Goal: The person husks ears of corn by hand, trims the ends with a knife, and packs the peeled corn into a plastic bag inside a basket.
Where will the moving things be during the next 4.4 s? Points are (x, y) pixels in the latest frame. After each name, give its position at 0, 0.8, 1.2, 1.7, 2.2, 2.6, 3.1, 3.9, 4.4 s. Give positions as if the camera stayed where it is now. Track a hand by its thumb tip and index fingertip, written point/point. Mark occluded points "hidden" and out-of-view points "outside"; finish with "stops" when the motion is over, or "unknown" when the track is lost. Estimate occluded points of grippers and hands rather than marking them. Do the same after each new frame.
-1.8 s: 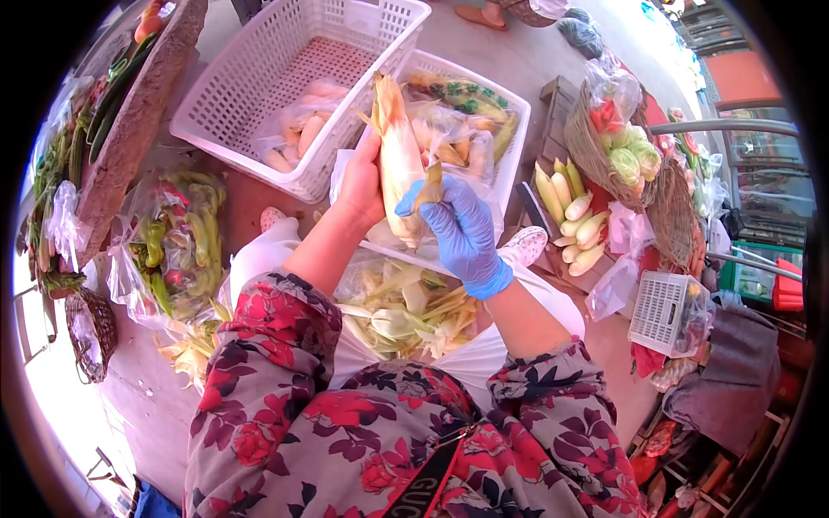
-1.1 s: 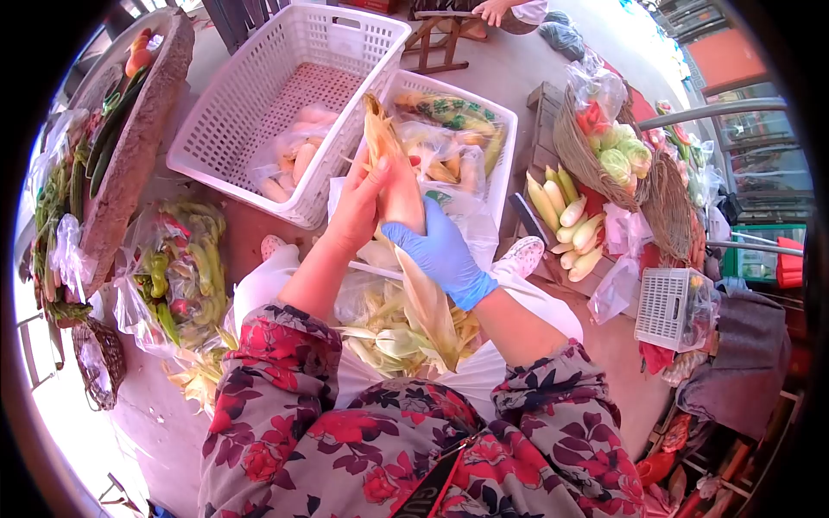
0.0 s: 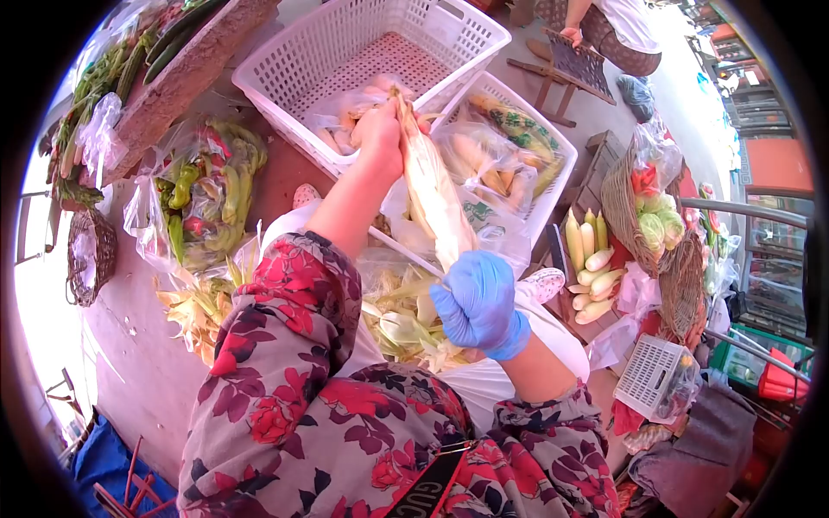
ear of corn with pale husk: (430, 184) (454, 189) (450, 200) (476, 203) (544, 189) (569, 213) (486, 226) (487, 219) (448, 155)
left hand: (386, 97)/(400, 105) (448, 113)/(466, 127) (448, 122)/(453, 140) (432, 147)/(441, 158) (492, 176)/(488, 192) (463, 209)/(467, 232) (476, 274)/(474, 227) (491, 225)/(495, 212) (434, 130)/(460, 146)
right hand: (428, 289)/(445, 293) (433, 231)/(442, 213) (436, 241)/(466, 216) (451, 234)/(500, 178) (584, 183)/(558, 165) (612, 187)/(581, 179) (474, 212)/(484, 209) (527, 192)/(504, 191) (476, 231)/(476, 240)

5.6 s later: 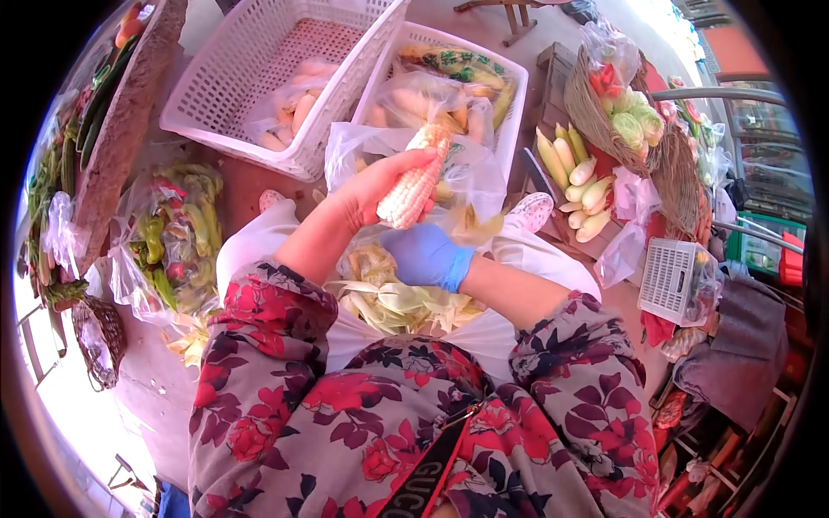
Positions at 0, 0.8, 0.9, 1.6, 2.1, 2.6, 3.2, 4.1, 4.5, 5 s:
ear of corn with pale husk: (413, 179) (385, 125) (381, 147) (404, 161) (401, 165) (403, 148) (405, 156) (403, 158) (368, 68) (320, 98)
left hand: (426, 154)/(438, 181) (318, 115)/(340, 105) (276, 107)/(318, 98) (287, 93)/(301, 100) (345, 113)/(350, 124) (339, 106)/(354, 101) (346, 124)/(360, 110) (345, 128)/(357, 115) (287, 124)/(287, 119) (284, 110)/(292, 115)
right hand: (393, 262)/(386, 246) (346, 173)/(346, 158) (343, 184)/(329, 179) (368, 170)/(342, 155) (363, 181)/(346, 161) (367, 158)/(356, 140) (365, 171)/(359, 151) (359, 181)/(361, 150) (292, 89)/(304, 69) (286, 84)/(299, 73)

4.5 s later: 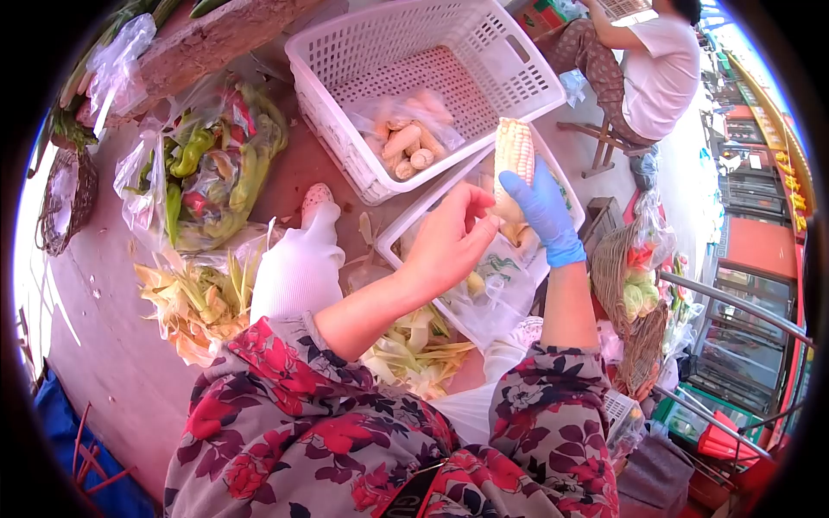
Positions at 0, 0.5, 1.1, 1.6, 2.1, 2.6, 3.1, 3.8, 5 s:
ear of corn with pale husk: (513, 168) (431, 140) stops
short ear of corn with tan husk: hidden hidden (481, 285) (471, 274) (489, 287) (555, 336) (551, 316) (547, 311) (563, 299)
translucent plastic bag with green print: (482, 285) (482, 285) (467, 276) (459, 268) (486, 282) (489, 301) stops
left hand: (499, 222)/(489, 206) (510, 212)/(504, 215) (463, 334)/(463, 310) (464, 300)/(469, 277) (480, 274)/(481, 252) (555, 294)/(555, 285) (545, 291)/(542, 280) (539, 243)/(544, 247) (530, 237)/(534, 238)
right hand: (498, 176)/(503, 155) (442, 125)/(455, 122) (511, 290)/(502, 288) (467, 282)/(470, 280) (492, 287)/(490, 291) (556, 344)/(528, 323) (557, 298)/(551, 293) (561, 290)/(560, 271) (539, 293)/(540, 270)

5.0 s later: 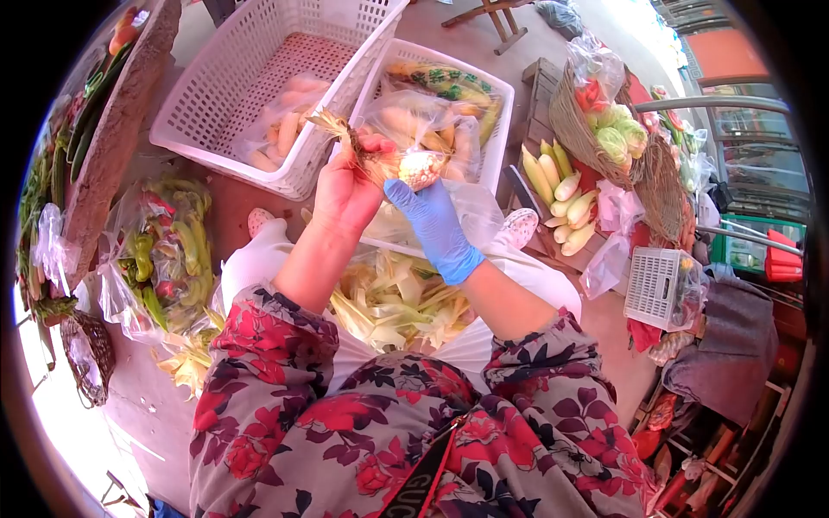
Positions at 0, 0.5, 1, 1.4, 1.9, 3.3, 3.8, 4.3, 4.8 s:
short ear of corn with tan husk: (417, 170) (479, 149) (461, 175) (402, 188) (398, 183) (354, 164) (383, 180) (332, 87) (290, 133)
translucent plastic bag with green print: (408, 220) (408, 220) (408, 220) (408, 220) (408, 220) (408, 220) (408, 220) (395, 202) (399, 204)
left hand: (355, 136)/(361, 133) (352, 165)/(355, 164) (339, 231)/(337, 221) (429, 218)/(428, 193) (422, 205)/(408, 173) (302, 119)/(353, 127) (341, 141)/(361, 145) (333, 247)/(342, 238) (326, 243)/(335, 236)
right hand: (391, 181)/(400, 157) (509, 121)/(484, 122) (452, 160)/(476, 170) (423, 176)/(426, 166) (395, 232)/(374, 210) (383, 300)/(384, 256) (371, 211)/(377, 170) (310, 107)/(306, 74) (306, 88)/(299, 77)

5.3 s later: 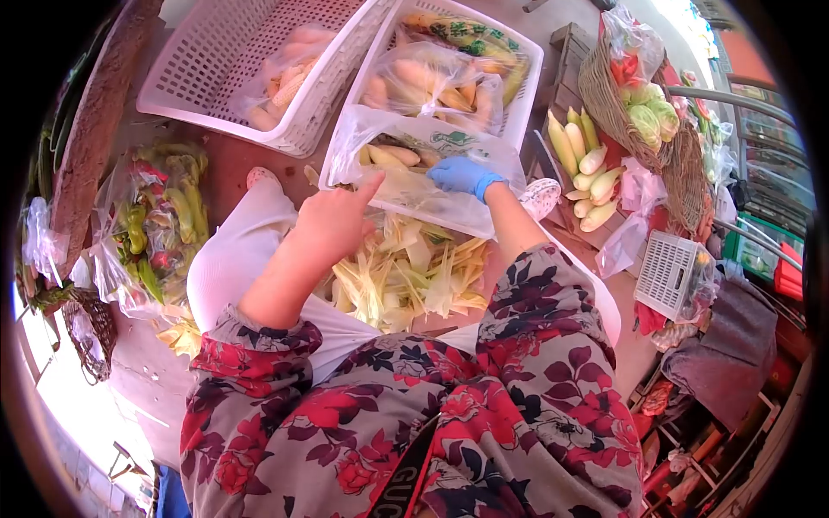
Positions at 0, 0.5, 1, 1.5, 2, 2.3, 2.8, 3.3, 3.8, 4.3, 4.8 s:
long ear of corn with yellow-green husk: (399, 157) (388, 163) (442, 169) (441, 175) (407, 96) (498, 115) (465, 155) (475, 122) (468, 142) (440, 117) (453, 134)
translucent plastic bag with green print: (421, 168) (396, 174) (427, 166) stops
left hand: (364, 230)/(374, 179) (370, 128)/(354, 103) (352, 133)/(346, 105) (445, 146)/(452, 137) (356, 72)/(369, 64) (414, 130)/(445, 135) (475, 184)/(454, 150) (480, 164)/(453, 129) (452, 114)/(470, 123) (410, 79)/(451, 88) (453, 122)/(464, 103)
right hand: (429, 177)/(429, 178) (393, 175)/(403, 160) (457, 189)/(457, 155) (454, 199)/(440, 175) (508, 156)/(492, 142) (593, 115)/(572, 86) (526, 99)/(501, 81) (523, 94)/(511, 93) (536, 88)/(514, 91) (498, 119)/(473, 125) (489, 108)/(471, 94)

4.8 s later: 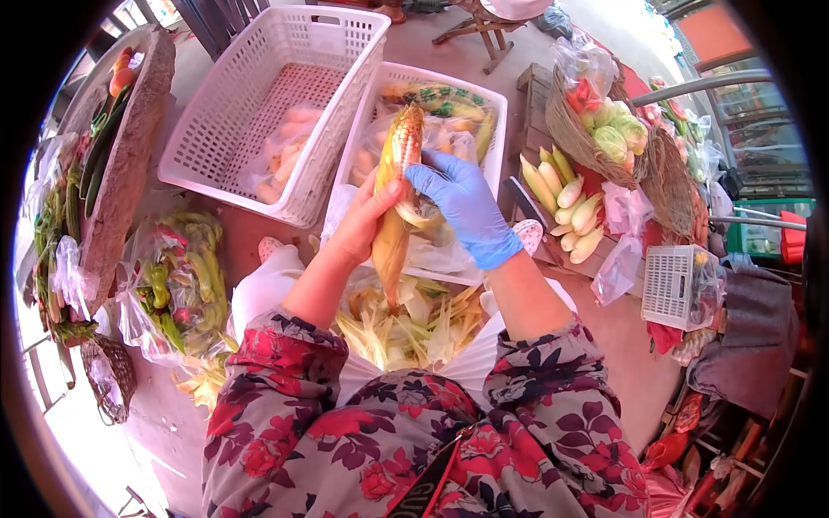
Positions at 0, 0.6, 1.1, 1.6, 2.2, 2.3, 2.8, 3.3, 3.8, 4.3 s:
long ear of corn with yellow-green husk: (395, 192) (368, 173) (365, 179) (382, 169) (353, 192) (364, 189) (388, 178) (409, 180) (444, 171) (482, 185)
left hand: (392, 182)/(409, 165) (356, 169)/(371, 149) (352, 175)/(369, 157) (357, 168)/(370, 148) (313, 137)/(332, 136) (319, 142)/(336, 145) (331, 141)/(358, 133) (349, 159)/(361, 152) (398, 172)/(398, 182) (391, 223)/(398, 241)
right hand: (413, 166)/(406, 158) (369, 220)/(374, 193) (368, 223)/(377, 203) (377, 213)/(383, 202) (373, 233)/(388, 212) (386, 226)/(401, 200) (415, 218)/(419, 188) (417, 191)/(427, 148) (462, 129)/(451, 135) (517, 133)/(501, 138)

